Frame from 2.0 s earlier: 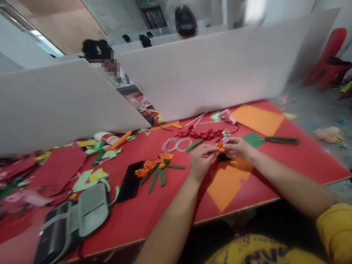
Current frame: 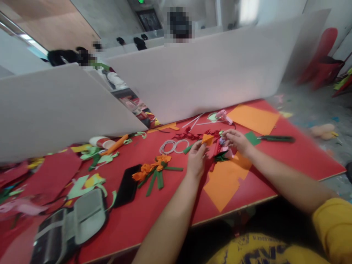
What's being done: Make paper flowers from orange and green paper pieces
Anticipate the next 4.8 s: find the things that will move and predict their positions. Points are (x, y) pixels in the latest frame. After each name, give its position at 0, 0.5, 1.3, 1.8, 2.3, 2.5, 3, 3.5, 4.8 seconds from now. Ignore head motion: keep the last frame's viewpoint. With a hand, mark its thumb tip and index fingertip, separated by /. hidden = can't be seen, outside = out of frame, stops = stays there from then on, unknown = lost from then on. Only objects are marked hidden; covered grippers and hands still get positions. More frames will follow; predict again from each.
small folded orange paper flower: (207, 139) (194, 140) (189, 138) (193, 136) (209, 138) (208, 138) (185, 137) (181, 139) (200, 148)
left hand: (206, 143)/(204, 142) (193, 141)/(202, 146) (191, 141)/(191, 141) (193, 139)/(195, 142) (204, 143)/(202, 142) (203, 144)/(200, 143) (187, 139)/(190, 141) (184, 141)/(186, 141) (197, 143)/(198, 143)
right hand: (224, 135)/(223, 136) (223, 136)/(224, 138) (224, 137)/(224, 140) (221, 150)/(220, 146) (227, 158)/(219, 157) stops

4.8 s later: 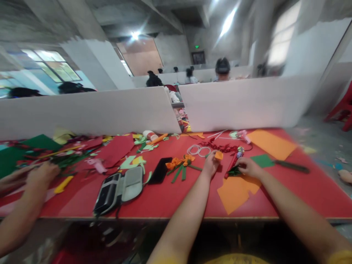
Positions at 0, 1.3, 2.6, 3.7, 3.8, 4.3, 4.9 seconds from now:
small folded orange paper flower: (218, 155) (221, 169) (232, 152) stops
left hand: (218, 151)/(218, 151) (146, 139)/(154, 142) (230, 153)/(229, 153) (233, 154)/(233, 151) (234, 155)/(234, 152) (235, 155)/(234, 151) (233, 156)/(233, 146)
right hand: (238, 167)/(235, 166) (238, 166)/(236, 165) (237, 155)/(238, 145) (238, 154)/(236, 154) (239, 154)/(236, 154) (238, 153)/(237, 152) (235, 157)/(239, 152)

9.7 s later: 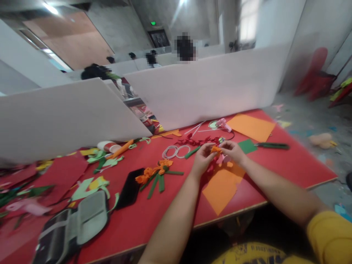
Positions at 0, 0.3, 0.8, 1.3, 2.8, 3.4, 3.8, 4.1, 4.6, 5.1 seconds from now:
right hand: (217, 149)/(220, 148) (219, 145)/(218, 147) (219, 150)/(218, 147) (221, 152)/(218, 150) (223, 154)/(219, 149) (222, 155)/(219, 150) (222, 151)/(219, 146) (222, 153)/(218, 147) (219, 152)/(219, 149) (218, 149)/(215, 145)

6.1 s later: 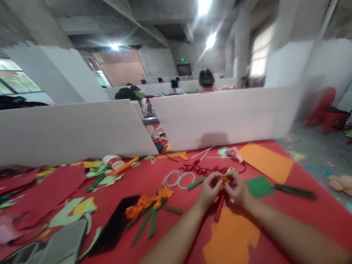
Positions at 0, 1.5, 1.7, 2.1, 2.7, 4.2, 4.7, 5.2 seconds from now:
small folded orange paper flower: (225, 180) (217, 171) (216, 172) (210, 171) hidden (220, 183) hidden hidden
red stick with decorated top: (221, 202) (221, 202) (218, 194) (221, 192) (227, 194) (219, 155) (219, 159) (219, 159)
orange paper square: hidden (232, 222) (232, 222) (232, 222) (232, 222) (231, 228) (231, 221) (229, 209)
left hand: (223, 180)/(223, 178) (218, 175)/(215, 168) (217, 175)/(214, 168) (211, 174)/(208, 167) (228, 183)/(227, 179) (220, 173)/(217, 164) (224, 184)/(231, 183) (229, 185)/(232, 183)
right hand: (226, 184)/(224, 178) (231, 180)/(225, 167) (228, 183)/(225, 166) (229, 180)/(228, 160) (230, 182)/(231, 160) (227, 236)/(230, 219) (233, 236)/(228, 213) (231, 189)/(231, 194)

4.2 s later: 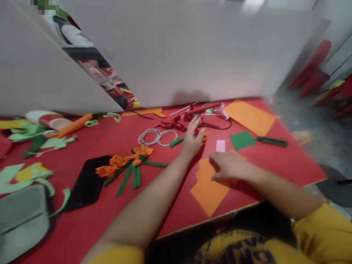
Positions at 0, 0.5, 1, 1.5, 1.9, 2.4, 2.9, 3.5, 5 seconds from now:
orange paper square: (215, 172) (214, 167) (213, 159) (211, 130) (211, 127) (205, 127) (206, 129) stops
left hand: (204, 129)/(201, 120) (208, 139)/(215, 138) (214, 139)/(216, 138) (206, 130)/(205, 128) (210, 143)/(205, 122) (202, 131)/(196, 131) (204, 132)/(201, 132) (205, 132)/(204, 134) (209, 134)/(206, 133)
right hand: (211, 178)/(214, 166) (216, 177)/(212, 162) (215, 143)/(215, 147) (216, 128)/(217, 126) (214, 127)/(212, 124) (213, 128)/(212, 115) (210, 130)/(212, 130) (210, 126)/(212, 131) (207, 134)/(208, 130)

